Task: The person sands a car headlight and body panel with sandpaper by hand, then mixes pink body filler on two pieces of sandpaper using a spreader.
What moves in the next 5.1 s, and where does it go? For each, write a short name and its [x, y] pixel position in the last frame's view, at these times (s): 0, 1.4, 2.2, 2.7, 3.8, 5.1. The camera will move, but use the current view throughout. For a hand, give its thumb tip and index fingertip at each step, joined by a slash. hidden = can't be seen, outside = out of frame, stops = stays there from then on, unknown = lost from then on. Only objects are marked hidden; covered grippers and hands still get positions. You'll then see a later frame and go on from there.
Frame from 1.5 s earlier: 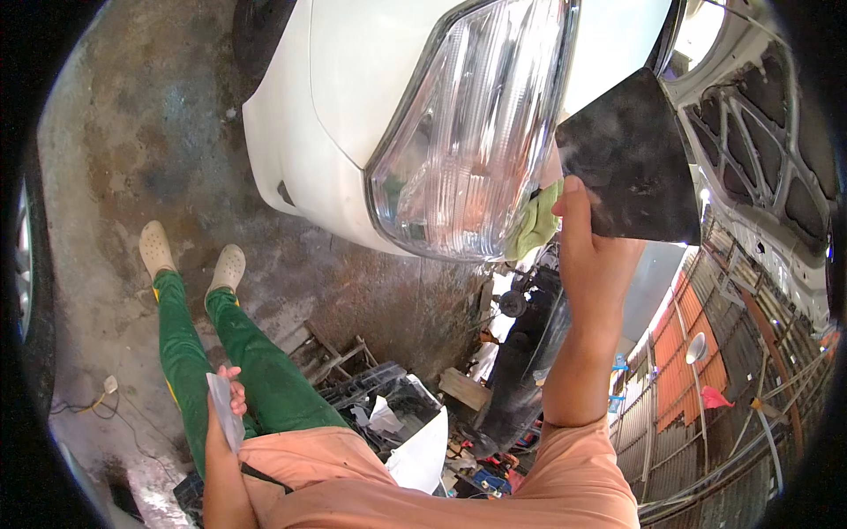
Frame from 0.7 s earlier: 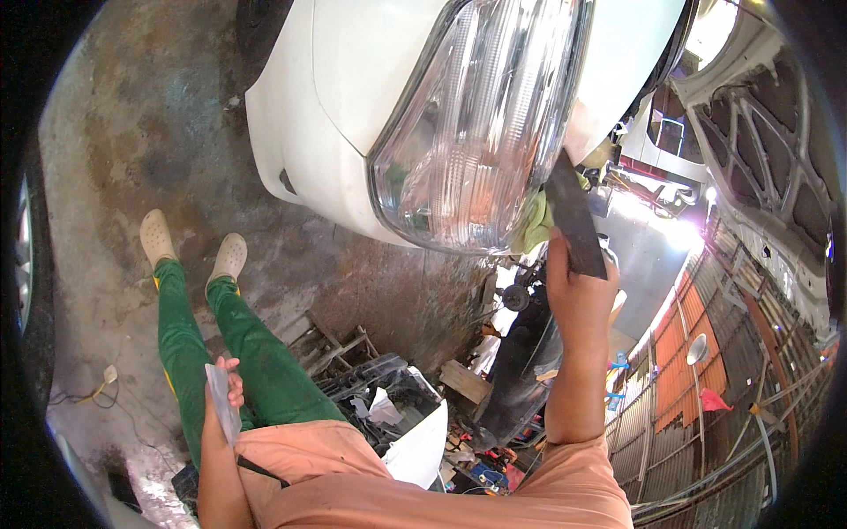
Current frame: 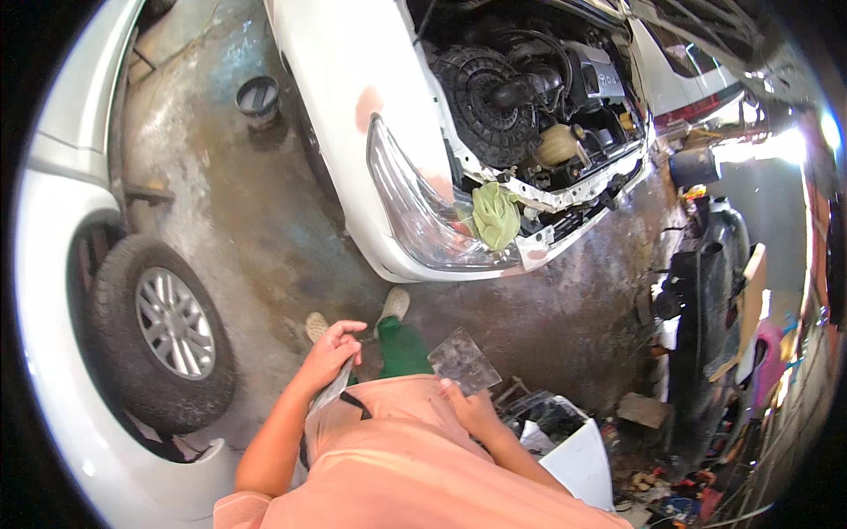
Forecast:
dark smudged rectangular spreader sheet: [463, 362] [422, 215] [432, 226] [481, 163] [369, 278] [378, 274]
light gray rectangular spreader sheet: [333, 385] [373, 348] [393, 339] [395, 343] [375, 360] [386, 365]
left hand: [359, 343]/[365, 328] [382, 281]/[388, 279] [405, 275]/[412, 271] [414, 279]/[415, 274] [359, 290]/[362, 300] [373, 285]/[370, 300]
right hand: [447, 384]/[442, 380] [450, 231]/[452, 199] [451, 246]/[455, 212] [456, 198]/[450, 193] [441, 198]/[447, 199] [493, 300]/[482, 278]

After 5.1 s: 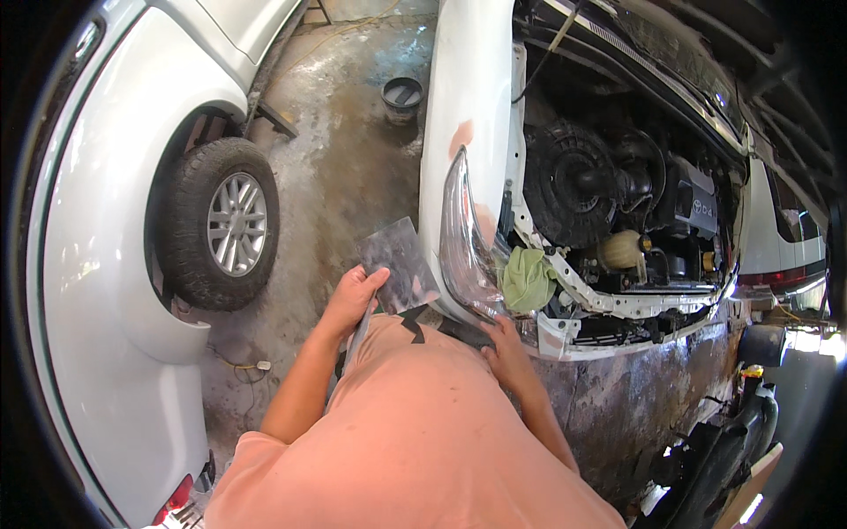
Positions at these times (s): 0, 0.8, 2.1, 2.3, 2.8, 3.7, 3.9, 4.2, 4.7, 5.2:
dark smudged rectangular spreader sheet: [398, 264] [269, 220] [247, 97] [263, 71] outside outside outside outside outside outside
light gray rectangular spreader sheet: [360, 335] [254, 297] [322, 48] [336, 5] outside outside outside outside outside outside
left hand: [388, 269]/[381, 281] [259, 233]/[262, 252] [235, 95]/[238, 99] [248, 67]/[255, 75] outside outside outside outside outside outside
right hand: [486, 350]/[488, 326] [309, 286]/[308, 252] [324, 50]/[330, 46] [340, 5]/[345, 2] outside outside outside outside outside outside

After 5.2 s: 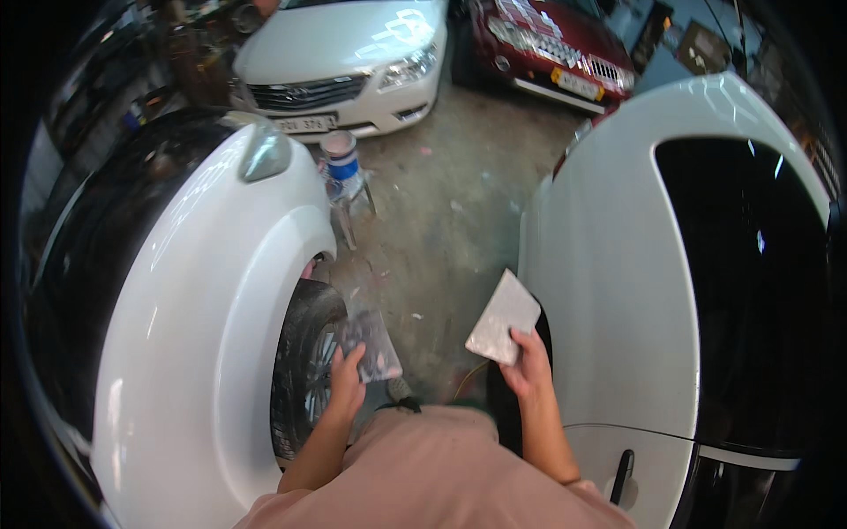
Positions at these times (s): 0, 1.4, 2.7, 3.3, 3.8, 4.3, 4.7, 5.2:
dark smudged rectangular spreader sheet: [369, 346] [366, 162] [366, 157] [334, 162] [337, 122] [347, 88] [380, 59] [394, 61]
light gray rectangular spreader sheet: [503, 319] [350, 137] [342, 160] [348, 116] [351, 95] [360, 63] [395, 52] [405, 51]
left hand: [361, 349]/[357, 335] [364, 164]/[361, 167] [365, 160]/[362, 165] [329, 160]/[329, 169] [323, 122]/[333, 134] [338, 87]/[342, 96] [373, 56]/[372, 63] [387, 60]/[384, 64]
right hand: [514, 329]/[509, 310] [352, 131]/[348, 133] [338, 155]/[337, 158] [348, 109]/[346, 114] [352, 88]/[350, 91] [372, 53]/[367, 53] [407, 57]/[391, 49] [416, 54]/[405, 50]

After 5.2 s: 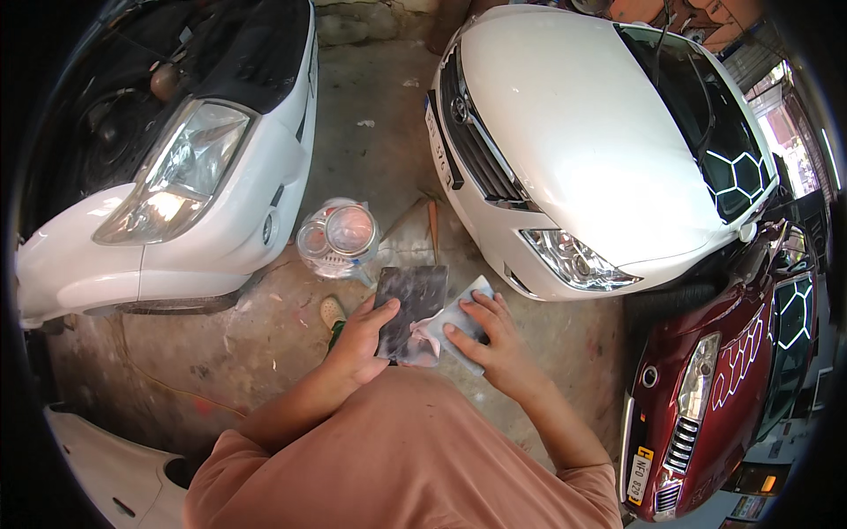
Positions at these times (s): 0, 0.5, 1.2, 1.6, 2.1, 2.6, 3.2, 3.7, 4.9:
dark smudged rectangular spreader sheet: [410, 313] [424, 283] [417, 291] [425, 284] [406, 278] [328, 243] [248, 248] [229, 269] [354, 222]
light gray rectangular spreader sheet: [461, 324] [468, 303] [471, 325] [459, 318] [440, 344] [449, 294] [374, 250] [346, 235] [368, 214]
left hand: [397, 301]/[407, 288] [410, 289]/[408, 271] [402, 287]/[402, 269] [416, 297]/[409, 281] [390, 279]/[394, 262] [294, 238]/[305, 227] [235, 250]/[236, 241] [219, 269]/[214, 267] [341, 212]/[353, 215]
right hand: [467, 349]/[446, 331] [478, 328]/[457, 306] [465, 351]/[451, 332] [464, 343]/[442, 325] [435, 367]/[424, 354] [452, 304]/[453, 287] [380, 252]/[382, 244] [355, 233]/[359, 228] [373, 209]/[380, 191]

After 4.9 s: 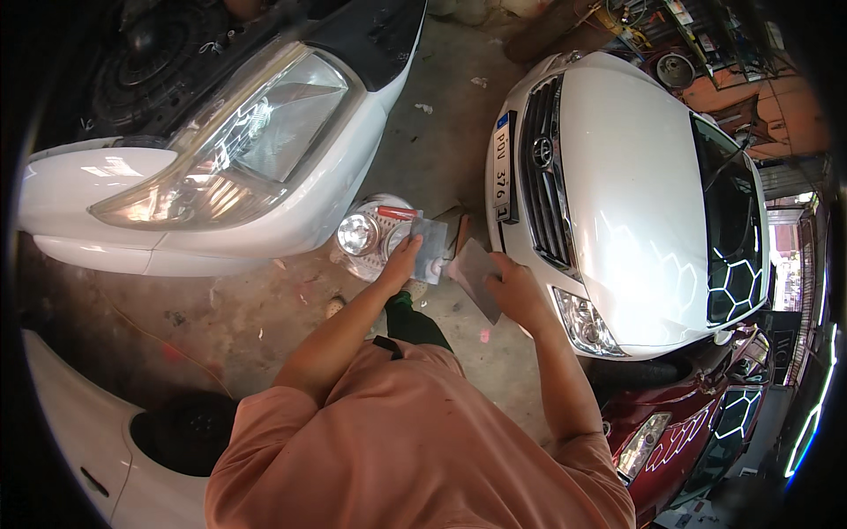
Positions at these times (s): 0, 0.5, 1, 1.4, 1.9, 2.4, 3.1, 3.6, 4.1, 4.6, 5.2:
dark smudged rectangular spreader sheet: [426, 250] [436, 257] [464, 334] [474, 391] [518, 398] [518, 392] [517, 409] [526, 402] [517, 416] [529, 411] [487, 388]
light gray rectangular spreader sheet: [478, 278] [489, 300] [496, 357] [531, 392] [539, 401] [536, 430] [570, 383] [576, 432] [565, 410] [531, 428] [526, 404]
left hand: [419, 237]/[424, 238] [426, 245]/[427, 234] [459, 326]/[459, 310] [466, 385]/[467, 369] [512, 408]/[507, 391] [514, 402]/[506, 380] [514, 407]/[513, 392] [522, 406]/[518, 385] [513, 422]/[509, 401] [525, 424]/[515, 404] [483, 393]/[479, 374]
right hand: [489, 278]/[493, 255] [515, 320]/[515, 305] [486, 383]/[488, 362] [531, 411]/[518, 407] [538, 421]/[528, 421] [528, 446]/[529, 447] [562, 403]/[571, 371] [561, 441]/[589, 431] [559, 421]/[563, 417] [526, 444]/[517, 448] [518, 418]/[517, 420]

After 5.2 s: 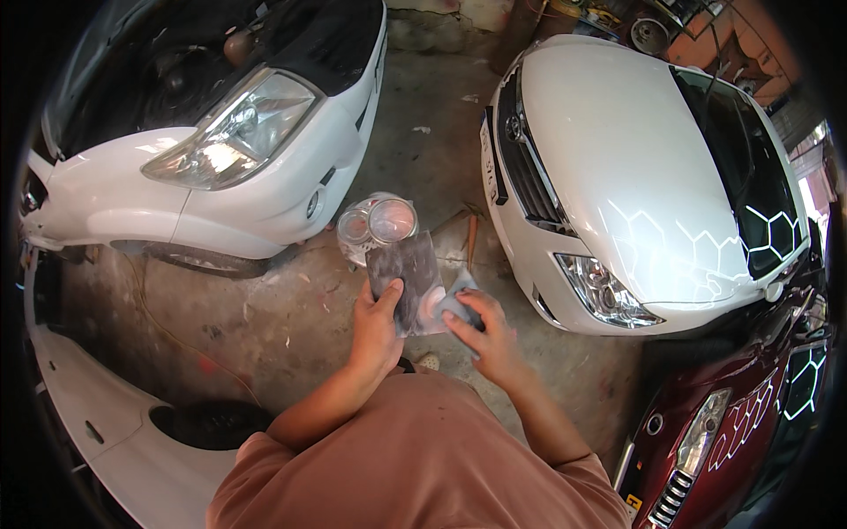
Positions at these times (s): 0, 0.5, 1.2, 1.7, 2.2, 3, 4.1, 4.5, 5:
dark smudged rectangular spreader sheet: [406, 282] [369, 289] [337, 276] [374, 286] [382, 302] [391, 393] [429, 396] stops
light gray rectangular spreader sheet: [462, 309] [423, 254] [320, 255] [350, 276] [351, 292] [325, 380] [367, 397] stops
red hardener tube: hidden [387, 203] [387, 203] [389, 219] [429, 205] [450, 305] [485, 353] stops
left hand: [397, 281]/[399, 267] [353, 277]/[359, 271] [325, 272]/[324, 276] [365, 284]/[362, 291] [372, 306]/[371, 309] [382, 407]/[372, 391] [431, 410]/[418, 397] stops
right hand: [466, 339]/[442, 320] [446, 243]/[431, 236] [417, 195]/[418, 198] [400, 219]/[402, 212] [422, 197]/[420, 204] [420, 269]/[402, 287] [456, 363]/[456, 357] [455, 367]/[455, 360] [456, 367]/[453, 364]

